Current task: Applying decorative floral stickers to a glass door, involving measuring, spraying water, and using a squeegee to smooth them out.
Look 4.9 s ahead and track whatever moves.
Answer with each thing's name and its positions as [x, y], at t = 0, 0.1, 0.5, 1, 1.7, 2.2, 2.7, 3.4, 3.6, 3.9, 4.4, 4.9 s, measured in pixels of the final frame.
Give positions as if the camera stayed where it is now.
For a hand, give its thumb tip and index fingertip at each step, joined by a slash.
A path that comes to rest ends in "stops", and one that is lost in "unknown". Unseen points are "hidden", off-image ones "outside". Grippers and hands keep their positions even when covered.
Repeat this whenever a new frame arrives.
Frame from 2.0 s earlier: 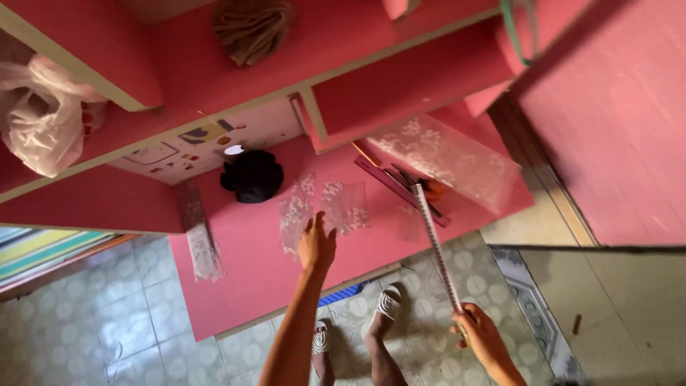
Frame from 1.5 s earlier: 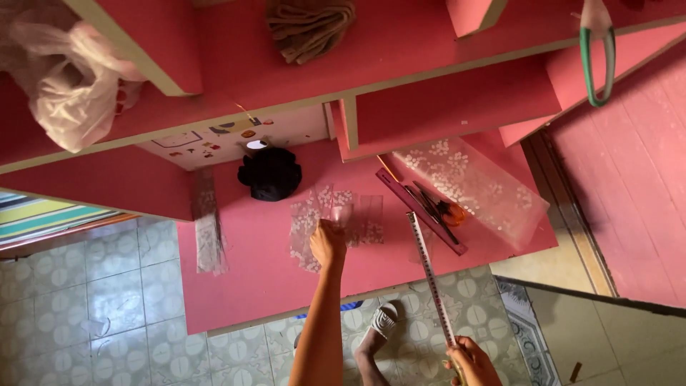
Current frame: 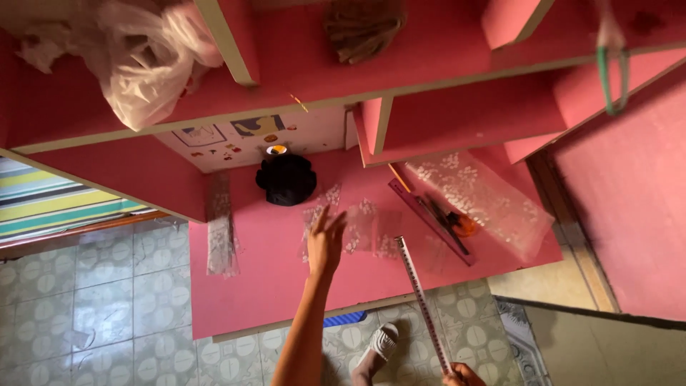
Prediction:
extended tape measure: hidden [426, 307] [374, 279] [278, 295] [239, 322] [236, 329] [237, 333] [250, 323] [251, 324] [253, 323] [271, 313] [418, 270]
small translucent floral sticker piece: [336, 220] [337, 213] [304, 208] [204, 241] [145, 275] [141, 281] [147, 277] [162, 271] [157, 273] [170, 267] [211, 244] [277, 278]
left hand: [342, 224]/[345, 213] [338, 218]/[333, 201] [308, 230]/[275, 194] [171, 249]/[173, 179] [96, 272]/[114, 212] [91, 269]/[103, 226] [86, 258]/[108, 223] [91, 247]/[134, 209] [88, 249]/[132, 210] [130, 252]/[143, 204] [165, 225]/[200, 189] [269, 263]/[277, 250]

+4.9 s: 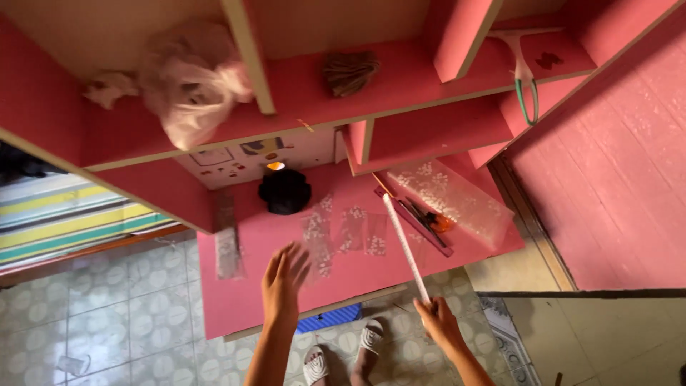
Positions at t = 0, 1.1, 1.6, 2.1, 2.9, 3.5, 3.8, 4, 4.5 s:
extended tape measure: [409, 257] [401, 223] [401, 223] hidden hidden hidden hidden hidden hidden
small translucent floral sticker piece: [297, 264] [400, 260] outside hidden hidden hidden hidden hidden hidden
left hand: [291, 252]/[295, 243] [393, 247]/[382, 253] outside unknown
right hand: [414, 300]/[423, 308] [464, 273]/[447, 257] outside unknown

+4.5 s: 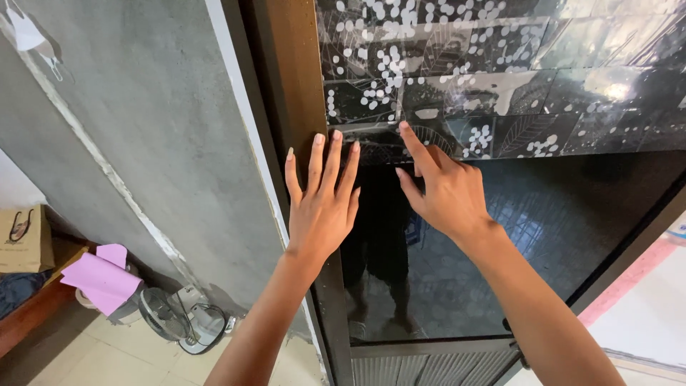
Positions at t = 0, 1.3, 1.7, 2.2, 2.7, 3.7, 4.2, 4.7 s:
left hand: [356, 183]/[360, 144] [354, 189]/[368, 147] [354, 185]/[367, 141] [349, 185]/[364, 140] [353, 183]/[370, 141] [389, 193]/[397, 155] [429, 189]/[423, 147] [493, 229]/[473, 189]
right hand: [404, 166]/[399, 128] [407, 178]/[393, 142] [403, 170]/[394, 131] [406, 169]/[407, 125] [413, 173]/[413, 135] [395, 252]/[397, 214] [468, 319]/[466, 282] [606, 379]/[586, 344]

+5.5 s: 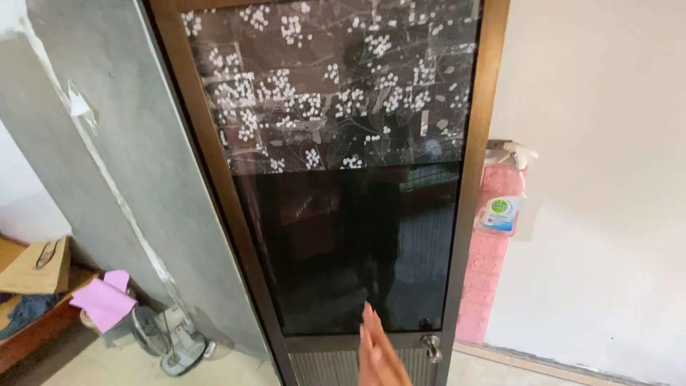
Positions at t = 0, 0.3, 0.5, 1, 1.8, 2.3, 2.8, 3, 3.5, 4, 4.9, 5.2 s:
white and teal squeegee: hidden hidden hidden hidden hidden hidden outside outside [291, 313] [260, 296] [239, 220] [331, 214]
left hand: [353, 310]/[344, 296] [352, 313]/[337, 290] [354, 321]/[331, 285] outside unknown
right hand: [375, 344]/[371, 314] [360, 330]/[347, 297] [366, 351]/[350, 320] outside/[383, 385] outside unknown

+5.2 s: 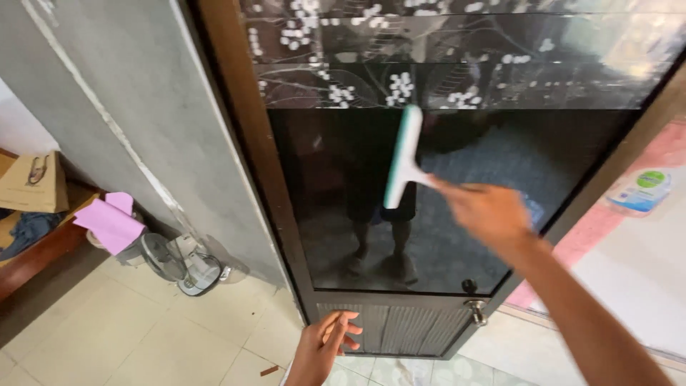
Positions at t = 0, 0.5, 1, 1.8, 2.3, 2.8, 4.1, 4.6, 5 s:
white and teal squeegee: [421, 177] [586, 192] [544, 245] [290, 201] [457, 193] [512, 255] [456, 182] [550, 207] [494, 257]
left hand: [345, 311]/[359, 316] [433, 306]/[443, 310] [424, 327]/[434, 329] [288, 326]/[309, 321] [367, 319]/[382, 320] [416, 328]/[429, 330] [379, 316]/[394, 322] [429, 316]/[437, 321] [431, 326]/[441, 331]
right hand: [459, 201]/[427, 177] [618, 214]/[597, 196] [562, 270]/[546, 251] [334, 217]/[302, 200] [483, 210]/[464, 194] [523, 279]/[512, 260] [479, 196]/[461, 182] [570, 230]/[556, 211] [511, 283]/[496, 261]

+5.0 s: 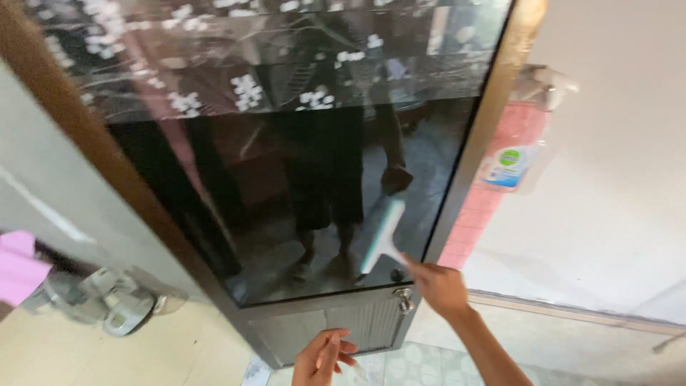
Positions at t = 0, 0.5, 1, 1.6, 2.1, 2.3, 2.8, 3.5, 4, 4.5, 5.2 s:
white and teal squeegee: [394, 252] [176, 211] [180, 199] [202, 195] [256, 187] [276, 185] [334, 181] [412, 176] [444, 181] [439, 216] [407, 173]
left hand: [336, 333]/[350, 334] [211, 377]/[238, 368] [192, 337]/[226, 330] [206, 336]/[236, 331] [253, 322]/[278, 318] [272, 320]/[294, 316] [315, 316]/[335, 314] [370, 310]/[384, 306] [384, 308]/[397, 307] [371, 320]/[382, 314] [276, 350]/[296, 352]
right hand: [421, 273]/[404, 254] [225, 222]/[188, 209] [229, 208]/[193, 197] [240, 200]/[213, 193] [290, 191]/[268, 186] [306, 191]/[288, 183] [360, 189]/[345, 180] [434, 187]/[423, 174] [465, 196]/[454, 183] [454, 233]/[448, 219] [410, 197]/[405, 186]

